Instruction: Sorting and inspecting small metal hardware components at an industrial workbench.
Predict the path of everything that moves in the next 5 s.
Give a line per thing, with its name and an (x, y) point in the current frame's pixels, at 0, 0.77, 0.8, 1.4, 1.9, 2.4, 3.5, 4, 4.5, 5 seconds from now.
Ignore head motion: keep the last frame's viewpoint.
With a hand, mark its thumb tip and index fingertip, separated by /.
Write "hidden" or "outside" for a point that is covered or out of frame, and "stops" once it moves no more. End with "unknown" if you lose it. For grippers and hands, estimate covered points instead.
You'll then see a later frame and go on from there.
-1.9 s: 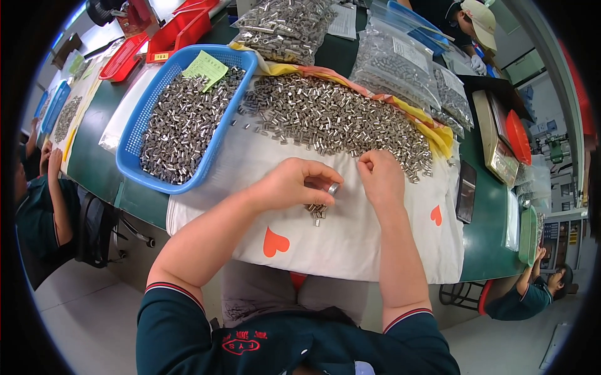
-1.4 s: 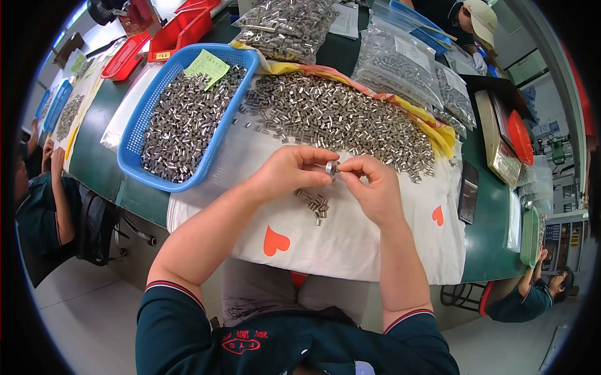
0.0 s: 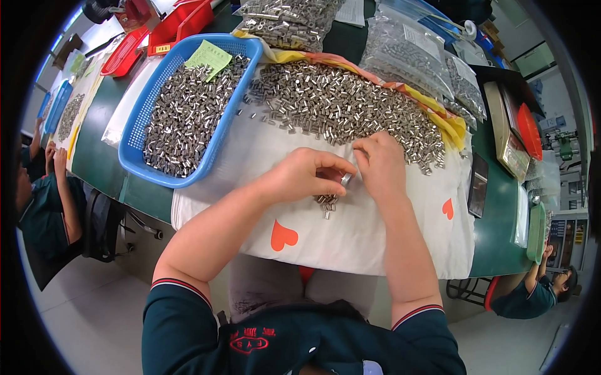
silver metal ring gauge: (346, 179) (347, 158) (346, 158) (346, 172) (342, 180) (359, 163) (354, 155) (362, 180) (342, 189) (337, 158)
left hand: (339, 193)/(350, 174) (343, 170)/(347, 149) (343, 171)/(347, 150) (341, 186)/(350, 165) (341, 193)/(349, 173) (352, 180)/(360, 159) (351, 170)/(356, 147) (351, 195)/(359, 174) (337, 203)/(349, 183) (333, 170)/(341, 150)
right hand: (360, 150)/(359, 147) (354, 166)/(354, 161) (354, 166)/(354, 162) (374, 155)/(376, 149) (364, 151)/(364, 147) (377, 153)/(375, 148) (363, 161)/(363, 158) (379, 163)/(379, 159) (379, 152)/(380, 150) (352, 165)/(353, 159)

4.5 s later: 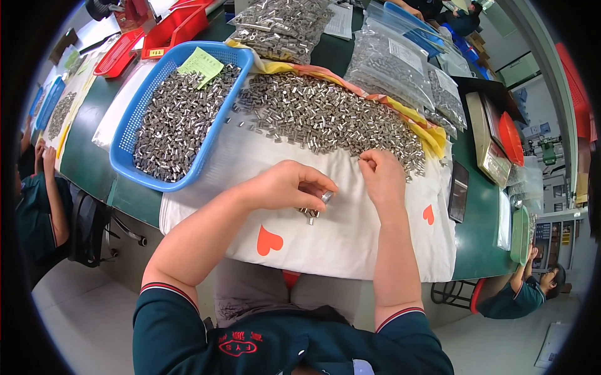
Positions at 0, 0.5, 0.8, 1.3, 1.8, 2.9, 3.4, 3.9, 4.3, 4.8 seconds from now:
silver metal ring gauge: (327, 197) (322, 168) (324, 167) (325, 166) (331, 192) (323, 167) (322, 175) (330, 197) (331, 194) (327, 163)
left hand: (323, 210)/(334, 192) (319, 179)/(327, 160) (320, 176)/(326, 157) (322, 179)/(327, 159) (326, 204)/(334, 184) (321, 178)/(327, 159) (322, 185)/(327, 166) (324, 209)/(334, 190) (327, 207)/(336, 188) (324, 175)/(329, 156)
right hand: (363, 163)/(364, 161) (337, 174)/(338, 169) (333, 176)/(333, 170) (331, 175)/(333, 171) (355, 159)/(357, 155) (332, 175)/(333, 170) (334, 178)/(335, 173) (347, 152)/(348, 149) (343, 158)/(343, 155) (338, 169)/(338, 166)

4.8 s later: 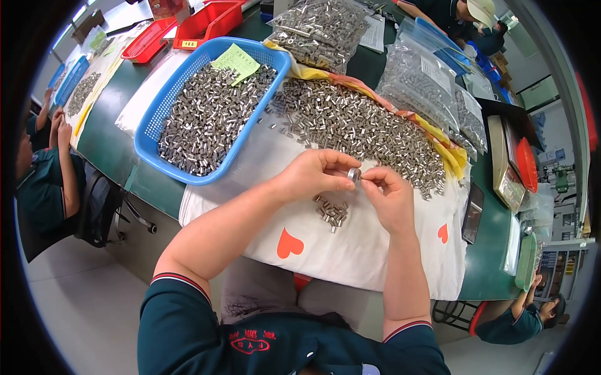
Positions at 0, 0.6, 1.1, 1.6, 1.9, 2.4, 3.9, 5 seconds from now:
silver metal ring gauge: (354, 174) (352, 180) (352, 194) (353, 179) (352, 179) (348, 180) (348, 179) (353, 207)
small metal sleeve: hidden hidden (377, 166) (359, 179) (357, 181) hidden hidden hidden
left hand: (350, 185)/(356, 167) (348, 190)/(354, 172) (349, 210)/(356, 192) (347, 189)/(356, 171) (347, 189)/(355, 171) (345, 190)/(352, 173) (343, 188)/(350, 171) (344, 216)/(357, 199)
right hand: (364, 181)/(364, 178) (360, 188)/(363, 184) (382, 172)/(383, 169) (364, 184)/(364, 178) (362, 187)/(361, 182) (360, 187)/(361, 181) (357, 187)/(358, 182) (364, 171)/(365, 163)

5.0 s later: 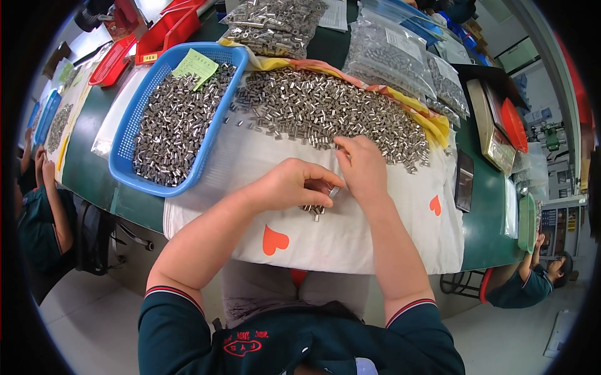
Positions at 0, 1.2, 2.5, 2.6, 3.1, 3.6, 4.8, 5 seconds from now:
silver metal ring gauge: (333, 192) (318, 159) (316, 161) (316, 160) (320, 171) (328, 188) (324, 161) (326, 167)
left hand: (326, 203)/(337, 183) (316, 171)/(320, 151) (313, 169)/(319, 149) (314, 170)/(320, 150) (317, 180)/(324, 162) (322, 201)/(331, 181) (321, 171)/(326, 152) (323, 175)/(328, 156)
right hand: (340, 153)/(340, 145) (332, 167)/(331, 162) (328, 169)/(326, 162) (327, 168)/(326, 162) (332, 174)/(332, 168) (330, 153)/(329, 145) (331, 167)/(334, 160) (335, 172)/(336, 165)

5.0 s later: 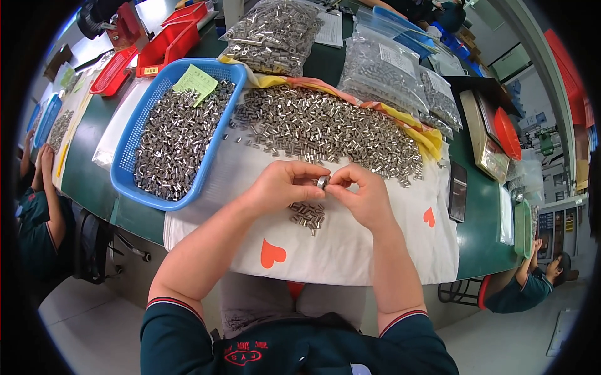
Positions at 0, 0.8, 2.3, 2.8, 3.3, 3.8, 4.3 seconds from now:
silver metal ring gauge: (322, 183) (327, 208) (324, 204) (326, 200) (313, 174) (310, 173) (321, 207)
left hand: (319, 191)/(324, 172) (321, 222)/(331, 202) (320, 211)/(328, 193) (322, 214)/(330, 196) (311, 183)/(315, 164) (310, 184)/(312, 164) (316, 215)/(324, 198)
right hand: (331, 188)/(332, 181) (328, 166)/(327, 163) (351, 162)/(351, 158) (338, 163)/(340, 162) (329, 177)/(329, 175) (324, 182)/(324, 176) (357, 166)/(357, 163)

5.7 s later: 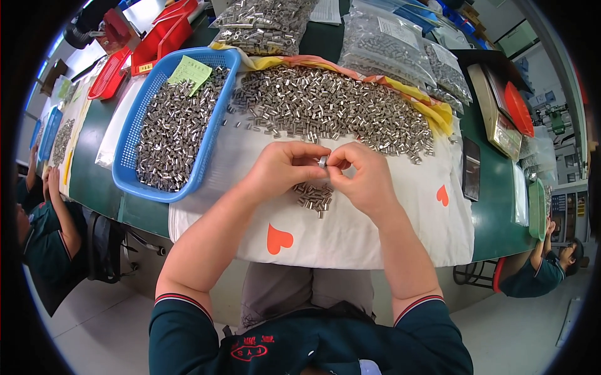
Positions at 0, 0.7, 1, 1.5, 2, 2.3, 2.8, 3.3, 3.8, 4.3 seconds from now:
silver metal ring gauge: (323, 161) (334, 187) (330, 170) (322, 151) (320, 154) (324, 161) (327, 188) (329, 178) (323, 157) (326, 163)
left hand: (322, 171)/(327, 152) (329, 199)/(337, 178) (326, 183)/(334, 164) (320, 164)/(324, 142) (321, 164)/(323, 145) (324, 171)/(328, 152) (324, 202)/(333, 182) (324, 190)/(334, 169) (322, 167)/(326, 148) (326, 171)/(330, 152)
right hand: (333, 168)/(333, 163) (346, 141)/(345, 135) (340, 141)/(341, 140) (333, 159)/(333, 152) (332, 162)/(331, 156) (335, 165)/(337, 159) (322, 147)/(324, 142) (337, 153)/(340, 151) (334, 164)/(335, 160) (337, 167)/(339, 162)

